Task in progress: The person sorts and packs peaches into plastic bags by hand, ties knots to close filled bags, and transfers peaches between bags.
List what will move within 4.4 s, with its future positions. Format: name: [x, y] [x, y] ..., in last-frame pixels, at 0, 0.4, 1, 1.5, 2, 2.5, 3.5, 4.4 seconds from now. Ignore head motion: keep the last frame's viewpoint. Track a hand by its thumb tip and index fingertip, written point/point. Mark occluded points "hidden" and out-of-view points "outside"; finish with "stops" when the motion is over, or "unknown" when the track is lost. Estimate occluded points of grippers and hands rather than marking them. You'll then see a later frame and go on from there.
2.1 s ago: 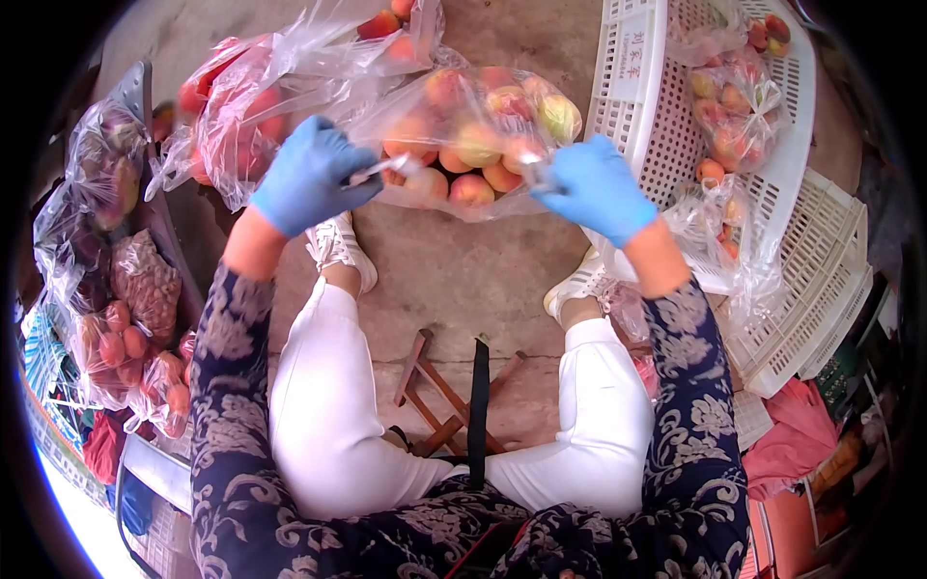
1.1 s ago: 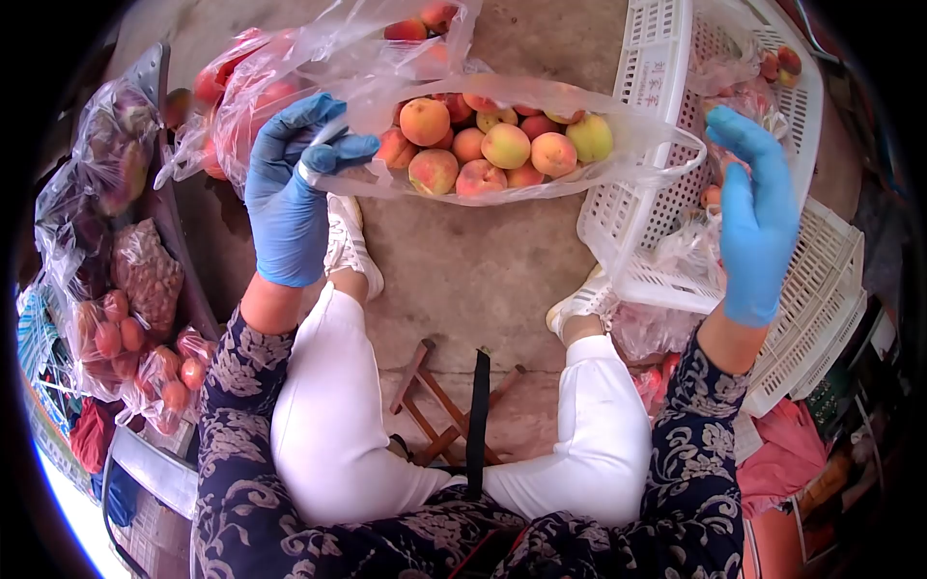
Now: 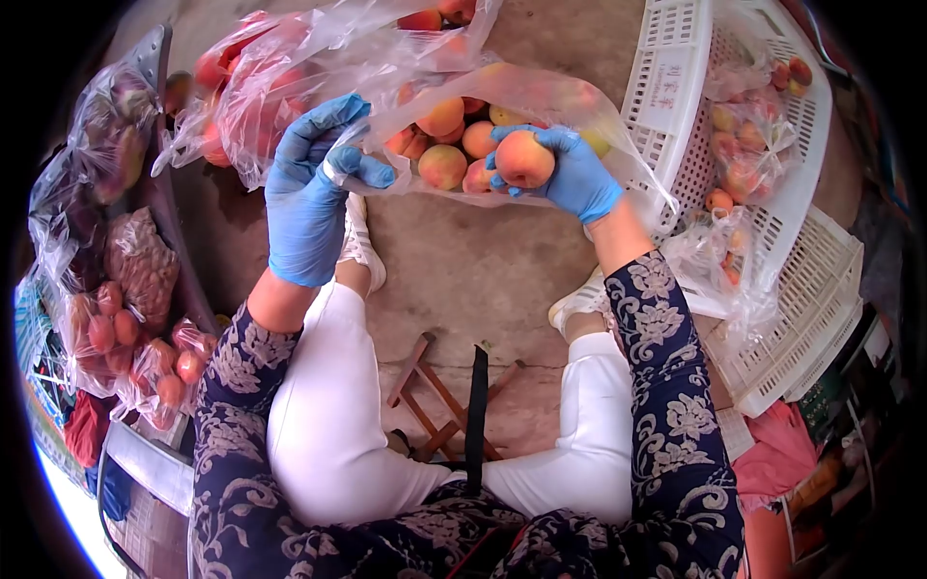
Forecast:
clear plastic bag full of peaches: [485, 133] [486, 132] [496, 138] [511, 127] [509, 126] [496, 130] stops
large clear plastic bag with a few peaches: [398, 41] [398, 41] [398, 41] [398, 41] [398, 41] [398, 41] [398, 41] [355, 48]
pink-orange peach: [524, 159] [532, 146] [542, 126] [457, 151] [506, 186] [582, 191] [586, 185] [351, 70]
yellow blemished peach: hidden hidden [505, 84] [496, 116] [488, 149] [601, 137] [596, 121] [338, 38]
large pale orange peach: hidden hidden hidden hidden [471, 120] [517, 144] [400, 113] [247, 220]
left hand: [345, 147]/[347, 104] [344, 108]/[352, 67] [391, 151]/[402, 114] [366, 160]/[383, 135] [376, 168]/[397, 142] [405, 159]/[416, 132] [361, 75]/[426, 81] [236, 209]/[264, 148]
right hand: [533, 127]/[496, 135] [509, 108]/[524, 90] [513, 78]/[498, 85] [445, 171]/[451, 129] [500, 154]/[474, 137] [638, 132]/[563, 121] [629, 112]/[534, 114] [361, 24]/[325, 40]

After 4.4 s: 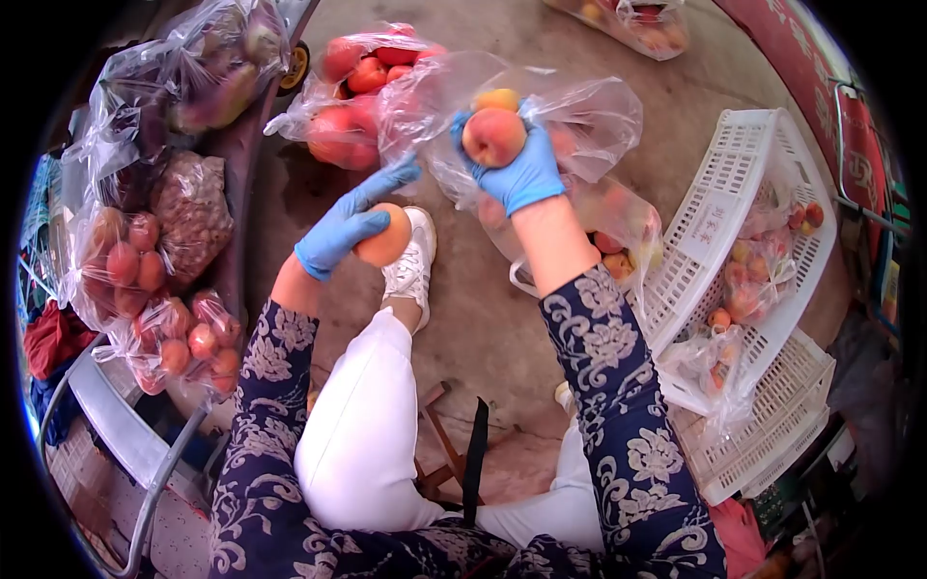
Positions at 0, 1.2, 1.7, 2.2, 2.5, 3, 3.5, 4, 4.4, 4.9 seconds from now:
clear plastic bag full of peaches: [605, 232] [605, 232] [599, 248] [643, 263] [620, 253] [609, 246] [602, 246] [606, 246] [607, 245] [611, 240]
large clear plastic bag with a few peaches: [514, 123] [517, 129] [521, 148] stops
pink-orange peach: [494, 136] [559, 146] stops
large pale orange peach: [382, 234] [305, 245] [517, 331] [562, 303] [498, 250] [496, 225] [504, 240] [529, 245] [509, 287] [401, 304]
small yellow-green peach: hidden hidden hidden hidden hidden hidden hidden [657, 238] [653, 276] [645, 323]
large red-orange peach: hidden [587, 261] [587, 261] [587, 261] [587, 261] [587, 261] [587, 261] [587, 261] [582, 258] [631, 283]
left hand: [388, 222]/[413, 173] [280, 205]/[357, 157] [545, 311]/[564, 272] [593, 272]/[613, 288] [497, 176]/[578, 194] [504, 155]/[583, 185] [523, 185]/[573, 215] [540, 195]/[592, 227] [520, 239]/[567, 268] [410, 269]/[457, 247]
right hand: [521, 101]/[484, 98] [633, 282]/[610, 285] [676, 241]/[677, 220] [613, 263]/[615, 250] [611, 246]/[612, 234] [586, 216]/[598, 202] [607, 204]/[605, 182] [669, 230]/[649, 218] [583, 269]/[597, 246] [660, 280]/[607, 275]

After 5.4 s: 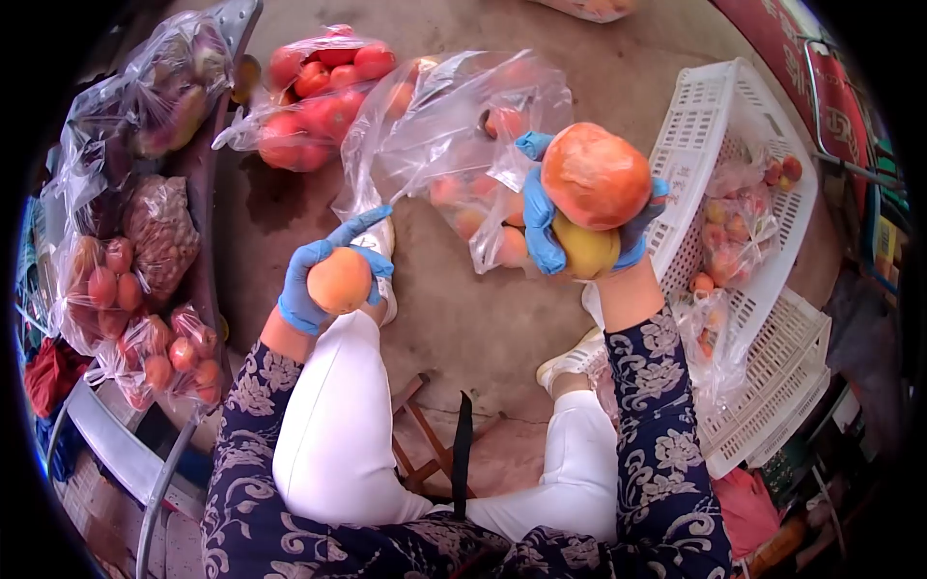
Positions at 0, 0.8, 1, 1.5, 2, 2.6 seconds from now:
large pale orange peach: [339, 279] [344, 280] [358, 285] [427, 321] [514, 274] [553, 246]
small yellow-green peach: [585, 243] [447, 270] [463, 271] [520, 307] [595, 314] [591, 299]
large red-orange peach: [595, 175] [405, 224] [408, 231] [481, 293] [587, 262] [599, 252]
left hand: [320, 244]/[383, 216] [329, 190]/[407, 239] [359, 195]/[426, 250] [470, 272]/[480, 304] [538, 229]/[552, 246] [557, 296]/[543, 201]
right hand: [690, 193]/[526, 154] [420, 253]/[398, 203] [419, 265]/[401, 210] [489, 334]/[485, 259] [614, 288]/[562, 253] [636, 284]/[569, 240]

